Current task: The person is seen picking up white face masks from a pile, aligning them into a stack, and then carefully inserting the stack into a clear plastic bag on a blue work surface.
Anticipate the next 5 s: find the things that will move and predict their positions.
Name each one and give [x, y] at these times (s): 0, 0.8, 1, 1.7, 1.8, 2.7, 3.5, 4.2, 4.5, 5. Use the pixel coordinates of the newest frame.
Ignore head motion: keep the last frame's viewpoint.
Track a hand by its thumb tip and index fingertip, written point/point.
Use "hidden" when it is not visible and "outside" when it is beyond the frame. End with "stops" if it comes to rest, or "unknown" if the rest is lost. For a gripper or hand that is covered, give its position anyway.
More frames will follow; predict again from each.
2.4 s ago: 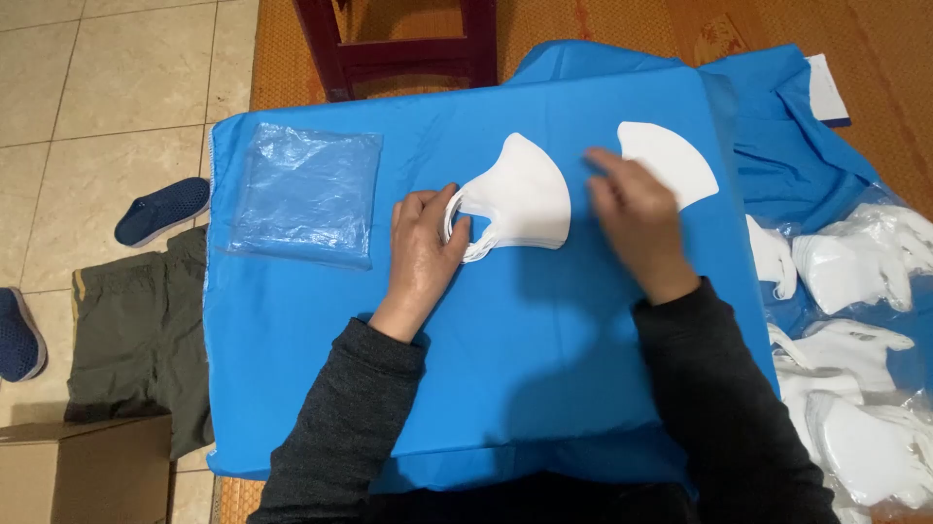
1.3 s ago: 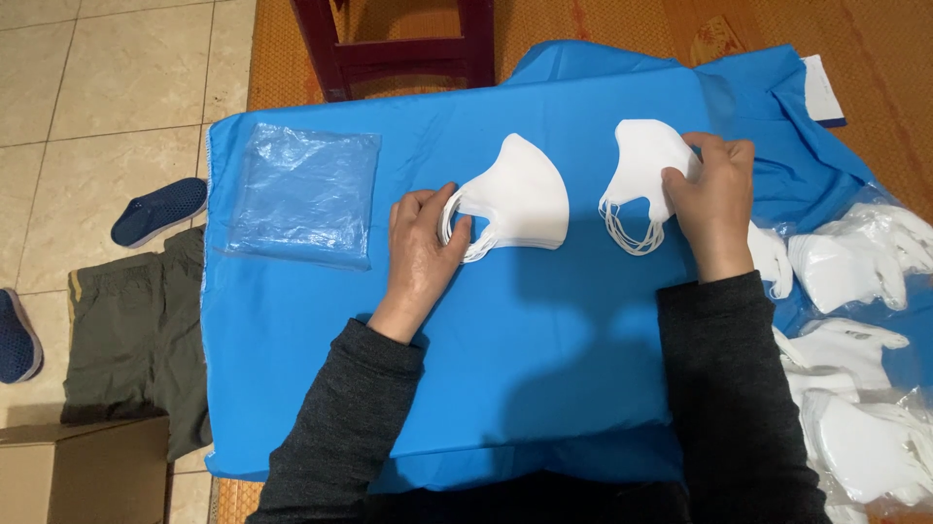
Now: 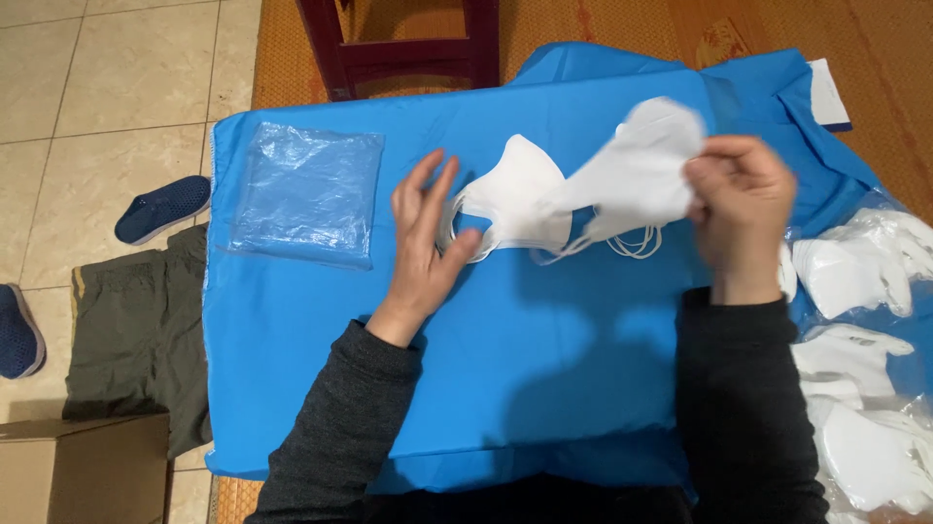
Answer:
white face mask: [637, 172] [518, 189] [518, 190] [522, 194] [522, 194] [522, 194] [522, 194] hidden hidden hidden
white face mask: hidden [654, 170] [654, 170] [654, 170] [654, 170] [651, 170] [647, 175] [531, 178] [525, 191] [519, 192]
left hand: [475, 230]/[456, 163] [453, 216]/[451, 188] [456, 216]/[449, 183] [461, 221]/[450, 189] [465, 219]/[449, 186] [464, 217]/[450, 187] [485, 233]/[457, 163] [455, 212]/[443, 171] [447, 220]/[445, 179] [455, 224]/[450, 188]
right hand: [688, 163]/[704, 149] [563, 195]/[549, 176] [562, 201]/[547, 186] [591, 189]/[577, 167] [645, 167]/[642, 136] [674, 182]/[694, 159] [687, 161]/[680, 156] [577, 188]/[583, 148] [569, 202]/[564, 171] [561, 202]/[549, 183]

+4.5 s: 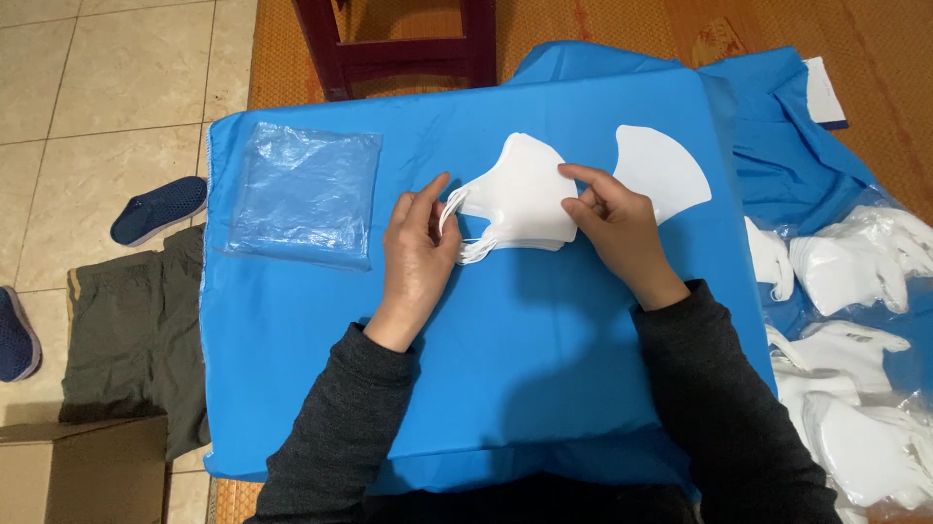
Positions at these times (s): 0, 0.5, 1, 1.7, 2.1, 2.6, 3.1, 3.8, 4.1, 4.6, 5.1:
white face mask: [660, 170] [660, 170] [648, 172] [646, 174] [641, 165] [536, 176] [514, 182] hidden hidden hidden hidden
left hand: [447, 219]/[444, 178] [455, 223]/[449, 187] [468, 215]/[443, 180] [462, 216]/[441, 177] [492, 228]/[467, 170] [466, 210]/[445, 160] [448, 204]/[441, 168] [482, 219]/[449, 176] [490, 218]/[455, 175] [529, 200]/[489, 185] [511, 244]/[495, 205]
right hand: [568, 200]/[563, 170] [560, 200]/[548, 181] [672, 170]/[688, 135] [676, 180]/[688, 167] [658, 179]/[686, 128] [586, 178]/[572, 154] [558, 191]/[552, 168] [539, 203]/[563, 163] [539, 204]/[561, 163] [536, 210]/[558, 166] [513, 239]/[539, 160]

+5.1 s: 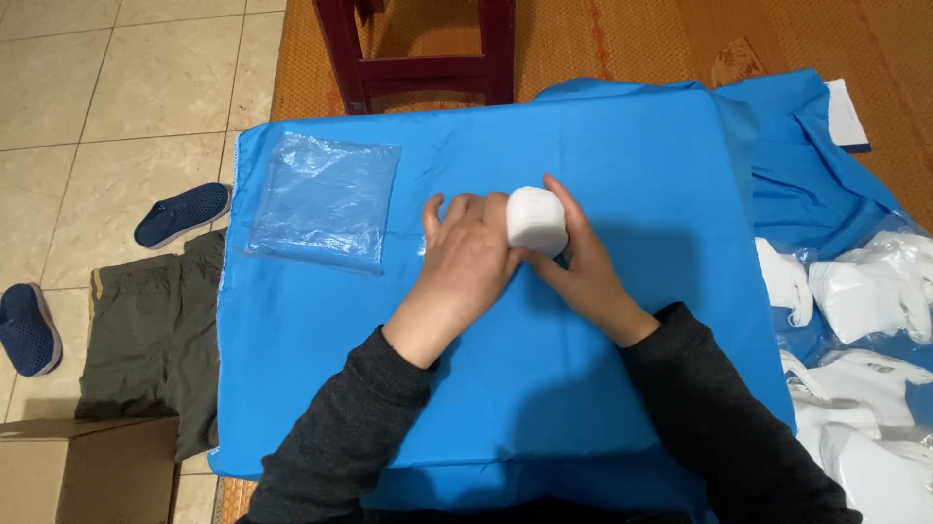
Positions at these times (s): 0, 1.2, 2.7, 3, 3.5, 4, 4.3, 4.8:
neat stack of white masks: [531, 221] [519, 228] [519, 270] [514, 282] [506, 282] stops
clear plastic bag: [325, 202] [325, 202] [325, 202] [325, 202] [325, 202] [332, 191] [443, 191] [480, 184]
left hand: [522, 257]/[506, 218] [523, 250]/[510, 212] [468, 322]/[462, 291] [468, 347]/[442, 303] [294, 259]/[296, 190] [306, 218]/[315, 196] [425, 232]/[428, 205] [459, 215]/[451, 206]
right hand: [524, 252]/[551, 175] [527, 272]/[538, 188] [543, 266]/[543, 185] [530, 271]/[515, 211] [526, 268]/[513, 218] [528, 266]/[513, 214] [534, 274]/[519, 220] [522, 271]/[498, 240]

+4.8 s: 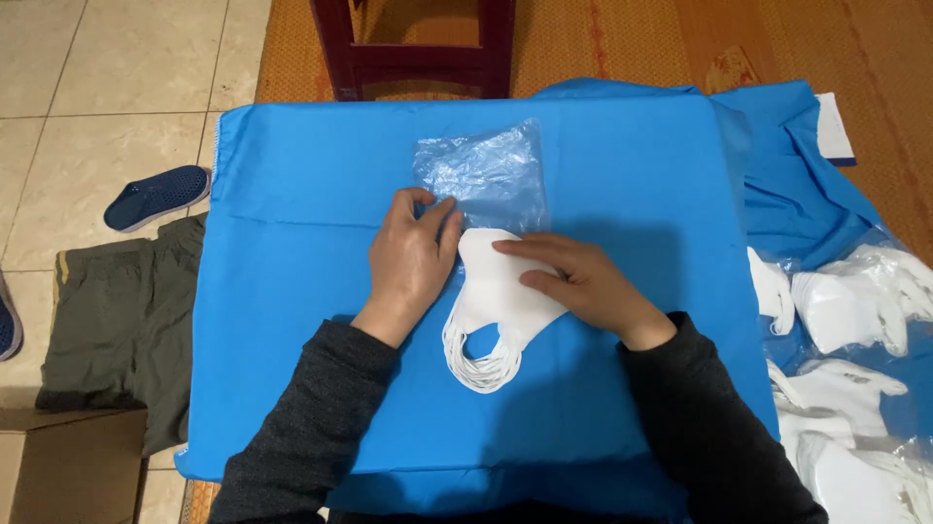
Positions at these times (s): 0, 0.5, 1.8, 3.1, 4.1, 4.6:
neat stack of white masks: [503, 294] [497, 281] [499, 279] [486, 264] [504, 230] [501, 202]
left hand: [457, 216]/[449, 206] [470, 235]/[465, 210] [489, 258]/[426, 205] [479, 228]/[482, 237] [479, 251]/[489, 221] [478, 248]/[488, 221]
right hand: [522, 278]/[499, 245] [527, 263]/[515, 234] [532, 261]/[523, 232] [546, 264]/[491, 238] [541, 242]/[489, 215] [539, 211]/[482, 178]

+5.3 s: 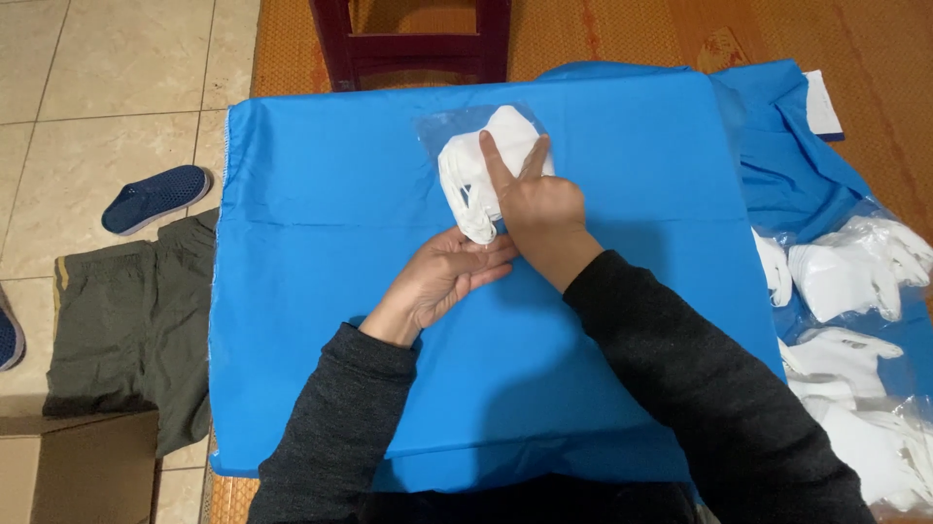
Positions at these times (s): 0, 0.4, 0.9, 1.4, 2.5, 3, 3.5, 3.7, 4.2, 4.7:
neat stack of white masks: [493, 162] [491, 153] [484, 153] [482, 149] [490, 190] [539, 222] [785, 287] [864, 308] stops
clear plastic bag: [488, 167] [485, 163] [481, 165] [480, 162] [487, 192] [540, 227] [796, 290] [868, 307] stops
clear plastic bag: [773, 266] [773, 266] [773, 266] [773, 266] [773, 266] [773, 266] [773, 266] [773, 266] [773, 266] [708, 168]
loose bundle of white masks: [773, 266] [773, 266] [773, 266] [773, 266] [773, 266] [773, 266] [773, 266] [773, 266] [773, 266] [707, 168]
left hand: [491, 257]/[501, 221] [487, 252]/[488, 207] [457, 224]/[419, 187] [470, 241]/[471, 217] [479, 230]/[400, 173] [511, 269]/[496, 203] [409, 224]/[404, 185] [386, 224]/[388, 190] [384, 229]/[387, 198] [410, 236]/[411, 203]
right hand: [525, 178]/[484, 137] [512, 187]/[465, 150] [528, 236]/[497, 196] [551, 251]/[525, 214] [538, 217]/[544, 223] [583, 268]/[575, 215] unknown

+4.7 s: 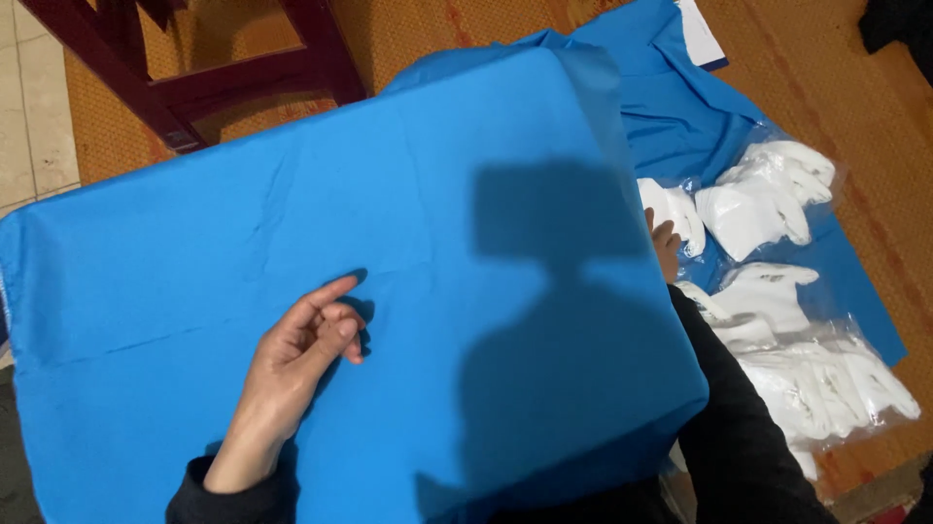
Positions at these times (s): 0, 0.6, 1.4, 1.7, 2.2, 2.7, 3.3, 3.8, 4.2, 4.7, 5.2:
clear plastic bag: [672, 217] [692, 158] [403, 305] [426, 275] [323, 208] [270, 256] [263, 264] stops
loose bundle of white masks: [672, 217] [691, 156] [414, 308] [439, 302] [461, 279] [606, 203] stops
white face mask: hidden hidden hidden hidden hidden hidden [622, 170] [623, 171] [620, 171] [627, 169] [469, 233]
left hand: [348, 321]/[355, 278] [336, 337]/[343, 295] [357, 243]/[375, 223] [368, 231]/[392, 208] [152, 168]/[194, 126] [208, 187]/[195, 180] [431, 276]/[433, 251] [420, 274]/[430, 258] [422, 277]/[433, 260] [424, 277]/[433, 260] [425, 284]/[392, 226]
right hand: [620, 235]/[649, 198] [720, 188]/[731, 165] [494, 305]/[462, 236] [472, 311]/[470, 238] [507, 284]/[506, 214] [650, 189]/[687, 152] [636, 193]/[668, 160] [636, 199]/[674, 164] [635, 200]/[668, 160] [662, 188]/[667, 183] [515, 264]/[513, 219]

